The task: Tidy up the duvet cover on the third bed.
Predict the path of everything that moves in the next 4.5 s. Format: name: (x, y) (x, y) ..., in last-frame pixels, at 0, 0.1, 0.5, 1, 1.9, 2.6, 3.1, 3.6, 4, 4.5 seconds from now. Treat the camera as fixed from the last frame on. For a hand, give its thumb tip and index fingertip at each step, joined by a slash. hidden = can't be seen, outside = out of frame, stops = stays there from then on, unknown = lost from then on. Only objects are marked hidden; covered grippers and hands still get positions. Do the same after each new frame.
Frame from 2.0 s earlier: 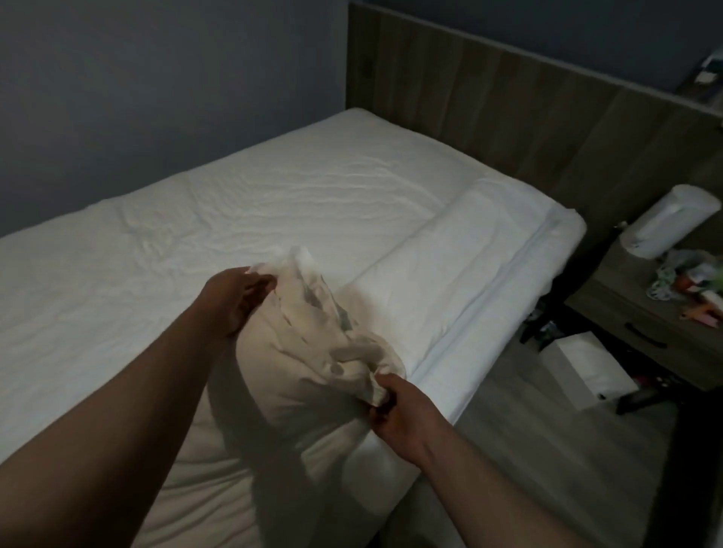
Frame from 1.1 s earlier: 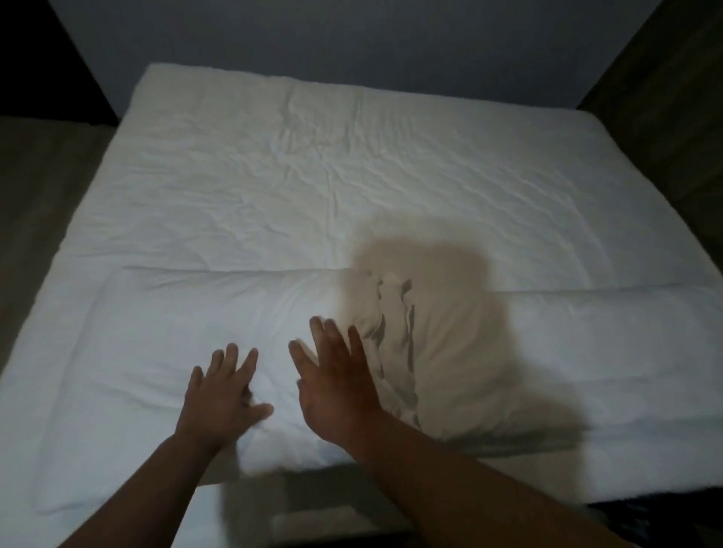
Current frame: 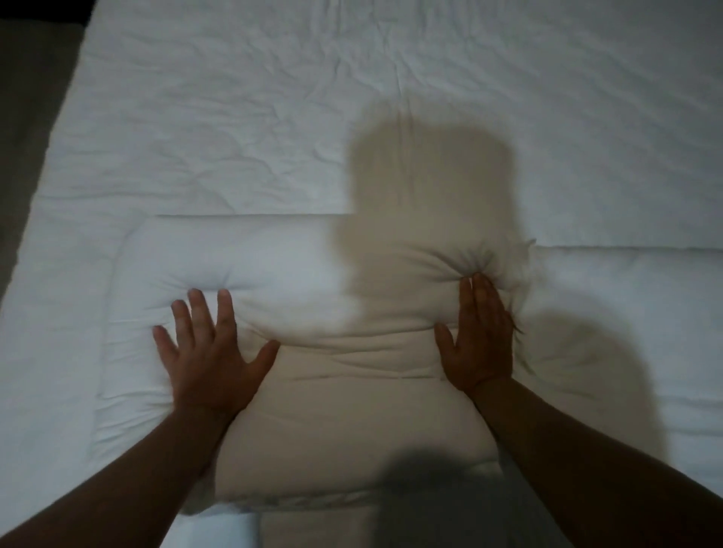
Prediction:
white duvet: (418, 356) (421, 366) (395, 364) (385, 351) (417, 371) (399, 358) (414, 356) (403, 344) outside outside
left hand: (273, 346)/(223, 304) (257, 348)/(211, 310) (285, 319)/(245, 265) (290, 305)/(258, 259) (338, 452)/(314, 357) (353, 399)/(328, 334) (347, 420)/(321, 354) (372, 438)/(344, 364) outside/(434, 438) unknown
right hand: (442, 321)/(467, 283) (454, 330)/(471, 292) (413, 292)/(444, 255) (401, 281)/(427, 248) (454, 368)/(481, 314) (437, 347)/(463, 306) (446, 399)/(481, 344) (430, 395)/(464, 348) (560, 510)/(555, 438) unknown

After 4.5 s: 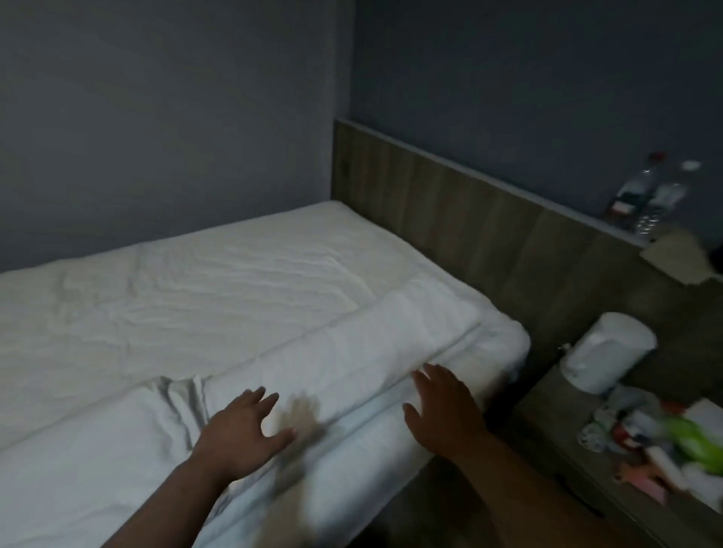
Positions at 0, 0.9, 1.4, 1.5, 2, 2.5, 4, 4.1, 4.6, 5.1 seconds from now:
white duvet: (277, 384) (277, 384) (277, 384) (277, 384) (387, 341) (383, 349) (264, 393) (255, 392) (203, 434) (249, 423)
left hand: (299, 426)/(277, 386) (399, 312)/(378, 296) (414, 310)/(390, 298) (415, 311)/(392, 298) (427, 336)/(403, 325) (421, 334)/(398, 319) (315, 353)/(313, 351) (292, 342)/(290, 339) (262, 372)/(239, 355) (248, 397)/(216, 391)
right hand: (402, 399)/(412, 368) (476, 317)/(488, 303) (460, 306)/(470, 293) (457, 303)/(466, 291) (440, 315)/(452, 302) (437, 314)/(438, 305) (336, 340)/(328, 328) (329, 336)/(320, 322) (291, 382)/(276, 361) (293, 375)/(295, 347)

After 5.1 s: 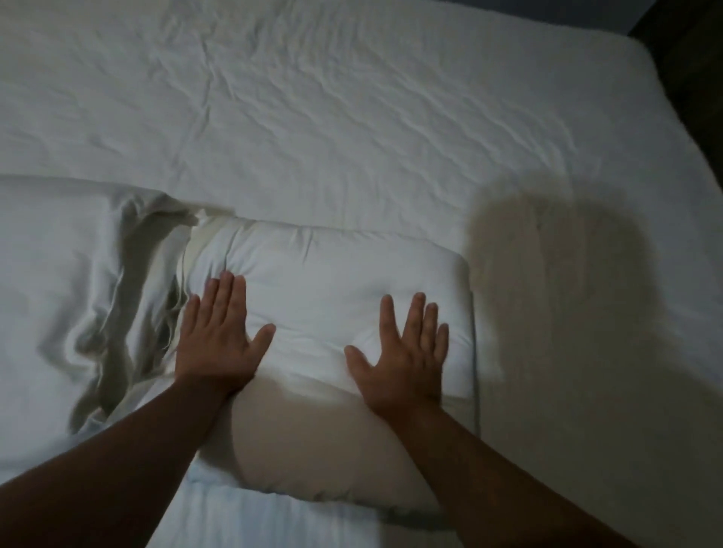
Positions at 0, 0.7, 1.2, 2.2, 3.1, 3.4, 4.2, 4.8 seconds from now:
white duvet: (265, 345) (245, 328) (238, 334) (134, 323) (134, 323) (102, 318) (36, 323) (3, 327)
left hand: (267, 324)/(234, 278) (277, 308)/(249, 265) (289, 434)/(245, 354) (165, 540)/(171, 471) outside outside outside outside
right hand: (351, 347)/(390, 296) (345, 328)/(381, 291) (369, 424)/(422, 371) (359, 485)/(384, 429) (141, 367)/(183, 305) outside/(42, 282) outside/(121, 298) outside

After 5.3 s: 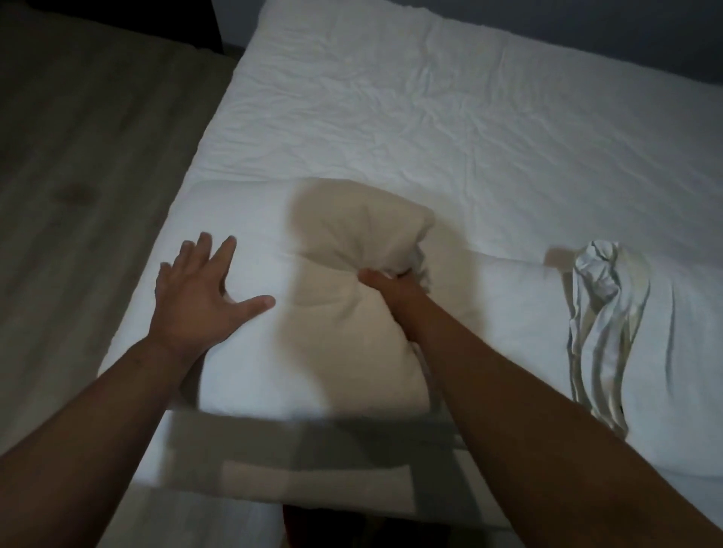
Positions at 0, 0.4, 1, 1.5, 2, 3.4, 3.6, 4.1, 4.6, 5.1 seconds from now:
white duvet: (424, 322) (407, 320) (357, 311) (413, 325) (573, 353) (617, 353) (598, 343) (590, 340) (621, 368) (608, 357)
left hand: (269, 297)/(228, 239) (303, 308)/(265, 249) (284, 303)/(248, 267) (362, 340)/(334, 295) (634, 350)/(569, 317) (589, 314)/(565, 273) (564, 314)/(535, 276) (555, 307)/(526, 271) (605, 391)/(557, 335) (587, 376)/(542, 330)
right hand: (354, 272)/(377, 264) (356, 254)/(381, 212) (343, 274)/(365, 246) (395, 295)/(402, 266) (649, 327)/(637, 301) (694, 344)/(706, 319) (659, 344)/(677, 319) (635, 333)/(655, 309) (710, 400)/outside (706, 392)/outside

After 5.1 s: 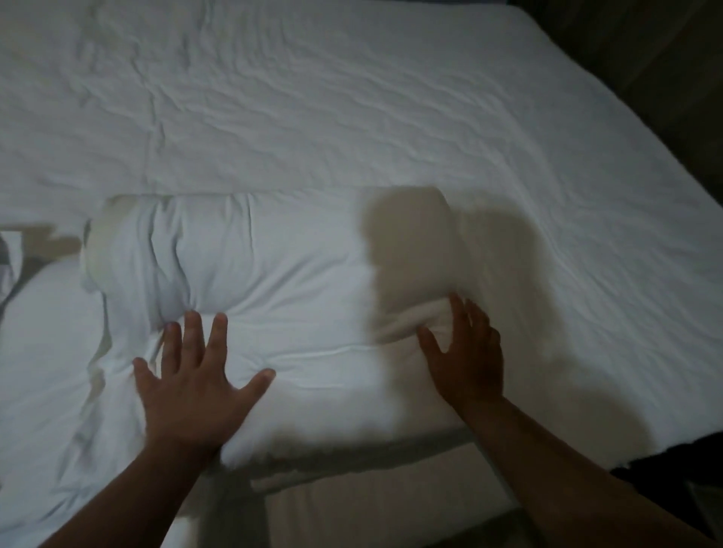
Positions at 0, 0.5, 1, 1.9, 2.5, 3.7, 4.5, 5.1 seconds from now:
white duvet: (271, 333) (300, 318) (97, 278) hidden outside outside hidden outside
left hand: (268, 367)/(218, 324) (276, 337)/(221, 302) (118, 209)/(106, 202) unknown
right hand: (421, 328)/(453, 298) (433, 279)/(447, 263) (309, 134)/(346, 72) unknown

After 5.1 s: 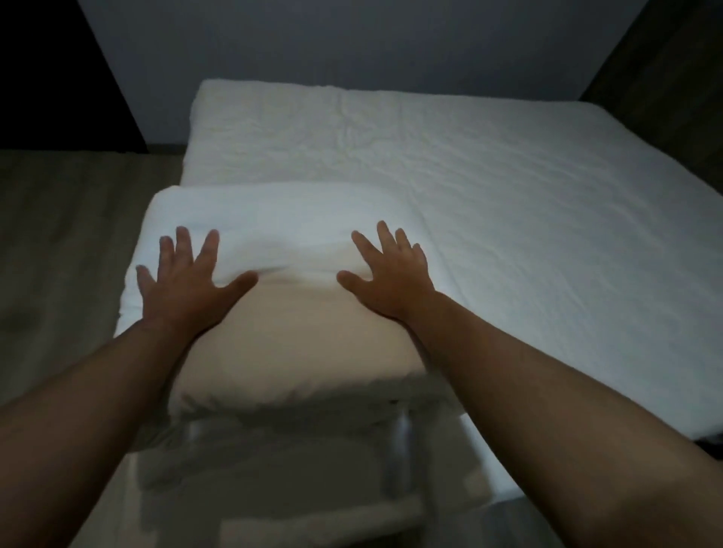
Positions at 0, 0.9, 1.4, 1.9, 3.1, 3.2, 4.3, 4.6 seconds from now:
white duvet: (294, 311) (293, 310) (309, 300) (306, 309) (292, 287) (289, 287) (315, 326) (312, 334)
left hand: (253, 273)/(210, 232) (249, 281)/(213, 253) (264, 254)/(242, 217) (226, 271)/(193, 251) (227, 238)/(207, 227) (228, 235)/(207, 222) (257, 321)/(187, 301) (276, 322)/(257, 296)
right hand: (340, 273)/(357, 233) (315, 282)/(339, 249) (309, 311)/(350, 270) (272, 322)/(304, 291) (271, 227)/(290, 212) (283, 221)/(295, 207) (428, 307)/(421, 292) (443, 308)/(439, 299)

